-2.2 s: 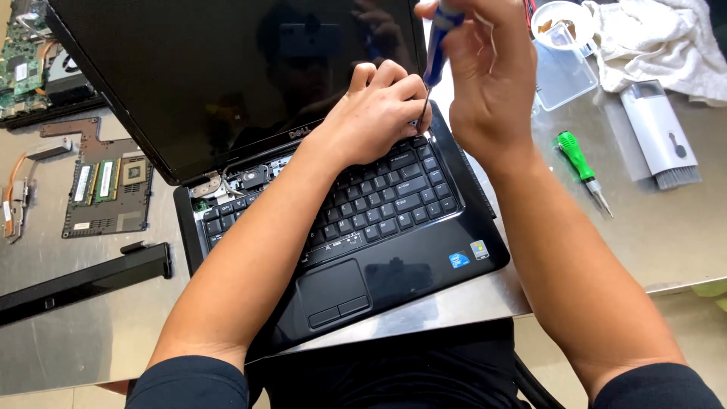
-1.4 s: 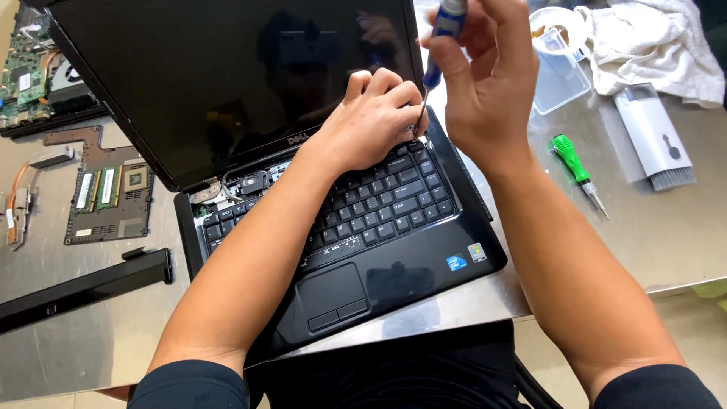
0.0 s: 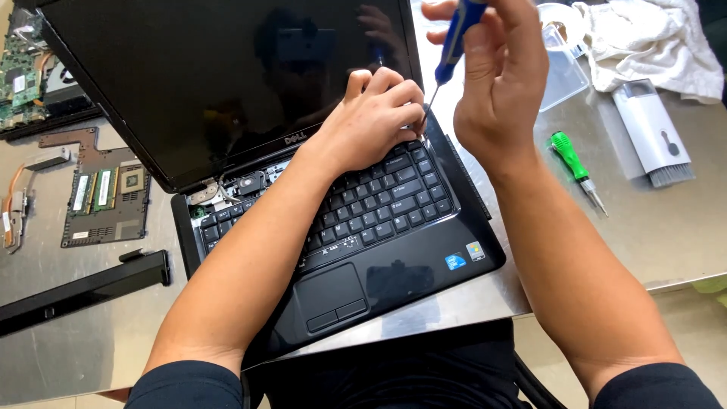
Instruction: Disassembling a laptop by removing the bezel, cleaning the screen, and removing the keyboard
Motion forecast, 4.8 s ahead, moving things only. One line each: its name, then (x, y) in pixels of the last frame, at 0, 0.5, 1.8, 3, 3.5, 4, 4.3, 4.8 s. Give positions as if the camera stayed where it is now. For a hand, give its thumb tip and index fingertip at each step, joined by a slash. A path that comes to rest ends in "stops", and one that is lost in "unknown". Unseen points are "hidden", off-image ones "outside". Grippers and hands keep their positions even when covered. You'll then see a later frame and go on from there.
blue-handled screwdriver: (451, 55) (472, 52) (451, 70) (414, 67) (420, 64) (425, 60) (423, 38) (442, 32)
right hand: (481, 24)/outside (507, 23)/outside (467, 47)/(479, 14) (395, 62)/(404, 31) unknown

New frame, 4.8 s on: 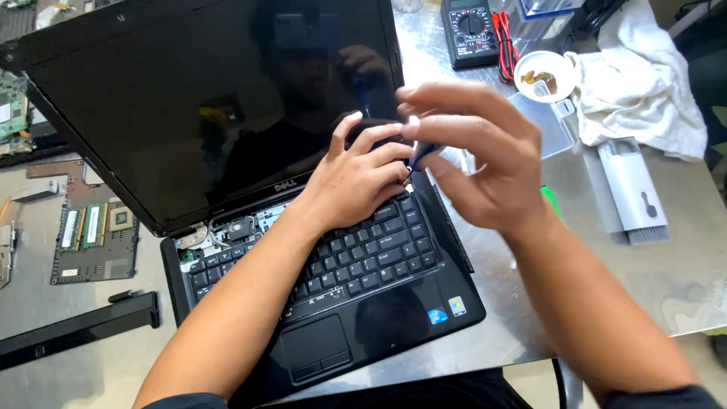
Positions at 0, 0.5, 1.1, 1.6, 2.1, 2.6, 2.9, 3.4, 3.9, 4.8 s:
blue-handled screwdriver: (423, 152) (441, 152) (468, 143) (698, 98) (715, 123) (718, 126) (689, 128) (557, 126) (485, 119) (352, 160)
left hand: (407, 186)/(402, 180) (404, 183)/(403, 182) (412, 167)/(409, 171) (463, 201)/(471, 185) (521, 135)/(544, 114) (526, 130)/(553, 115) (446, 135)/(446, 110) (121, 217)/(86, 201) (138, 218)/(90, 189) (341, 237)/(334, 204)
right hand: (427, 149)/(409, 130) (461, 146)/(475, 124) (489, 140)/(539, 109) outside outside outside outside (604, 87)/(595, 71) (495, 121)/(489, 117) (359, 142)/(365, 121)

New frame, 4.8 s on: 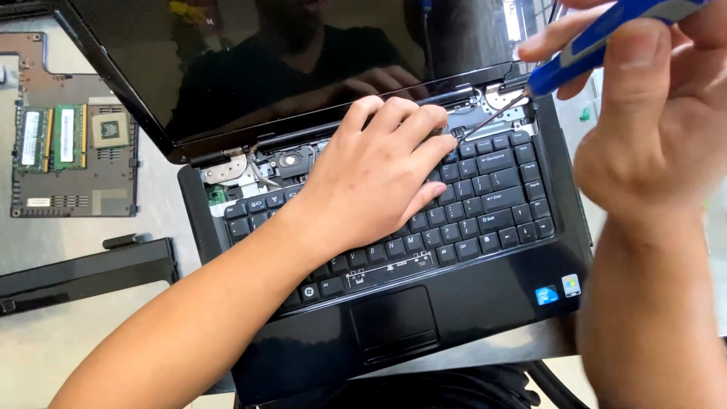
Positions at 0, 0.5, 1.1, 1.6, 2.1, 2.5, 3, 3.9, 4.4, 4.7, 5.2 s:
blue-handled screwdriver: (559, 73) (566, 74) (576, 76) (633, 83) (629, 61) (616, 57) (618, 98) (646, 107) (620, 97) (629, 102) (617, 106)
left hand: (439, 191)/(442, 144) (438, 195)/(443, 145) (446, 227)/(455, 143) (451, 231)/(466, 153) (447, 229)/(461, 152) (445, 228)/(460, 151) (449, 232)/(462, 155) (447, 232)/(462, 154) (448, 231)/(465, 153) (446, 232)/(464, 154) (446, 224)/(450, 167)

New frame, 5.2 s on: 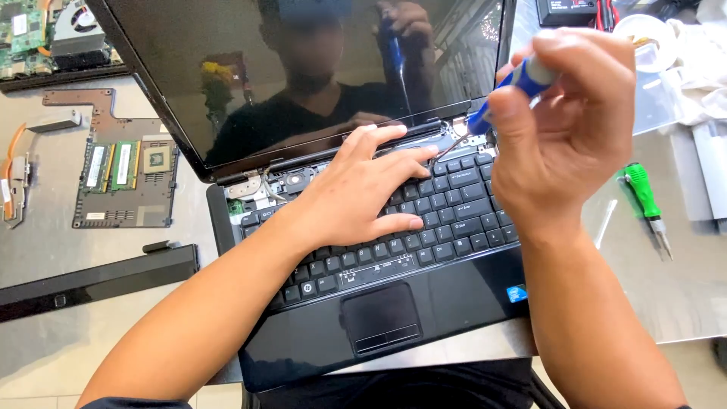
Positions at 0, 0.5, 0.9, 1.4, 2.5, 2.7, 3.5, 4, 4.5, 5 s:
blue-handled screwdriver: (488, 111) (507, 103) (547, 105) outside outside outside (292, 151) (336, 145) (329, 146) (301, 141)
left hand: (420, 224)/(422, 178) (412, 171)/(421, 154) (433, 164)/(430, 156) (529, 147)/(526, 146) (551, 120)/(585, 102) (434, 130)/(450, 98) (294, 210)/(288, 197) (311, 226)/(296, 191) stops
right hand: (510, 90)/(547, 47) (569, 78)/(578, 23) (639, 79)/(665, 11) outside outside outside (302, 131)/(321, 86) (350, 125)/(365, 94) (339, 126)/(358, 98) (318, 111)/(319, 74)

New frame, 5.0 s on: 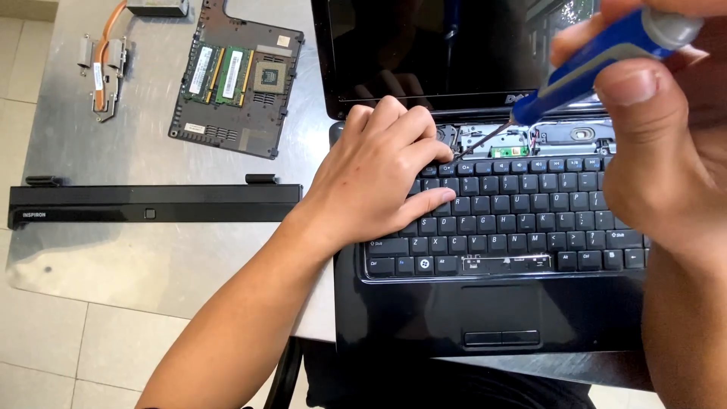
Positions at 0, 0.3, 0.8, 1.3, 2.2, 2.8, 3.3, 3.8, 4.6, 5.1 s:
blue-handled screwdriver: (545, 100) (554, 104) (551, 109) (551, 98) (549, 95) (560, 108) (574, 101) (590, 95) outside outside
left hand: (451, 198)/(443, 155) (450, 197)/(442, 155) (442, 189)/(417, 160) (444, 195)/(420, 159) (452, 178)/(416, 159) (453, 178)/(417, 158) (452, 176)/(418, 157) (451, 174)/(419, 157) (472, 180)/(453, 170) (580, 210)/(540, 210)
right hand: (623, 62)/(628, 7) (611, 124)/(648, 23) (606, 99)/(624, 35) (658, 79)/(652, 2) (599, 81)/(655, 10) (591, 146)/(660, 27) (685, 88)/(681, 7) (722, 54)/(685, 14) outside unknown

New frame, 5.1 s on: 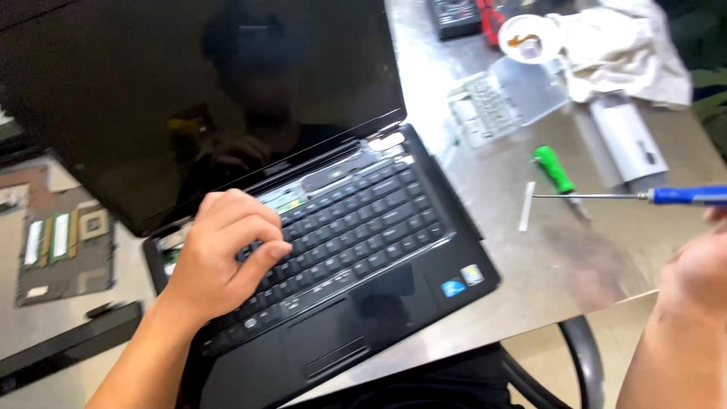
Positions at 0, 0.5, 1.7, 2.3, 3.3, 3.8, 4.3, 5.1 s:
blue-handled screwdriver: (521, 178) (665, 196) hidden hidden hidden hidden (621, 221) (621, 221)
black laptop keyboard: (318, 250) (318, 250) (318, 250) (320, 243) (300, 204) (306, 165) (291, 262) (323, 252)
left hand: (287, 241)/(276, 250) (526, 115)/(530, 113) (219, 285)/(177, 243) (213, 277)/(186, 256) (121, 253)/(129, 234) (124, 264)/(132, 231) outside/(295, 337) (209, 338)/(230, 301)

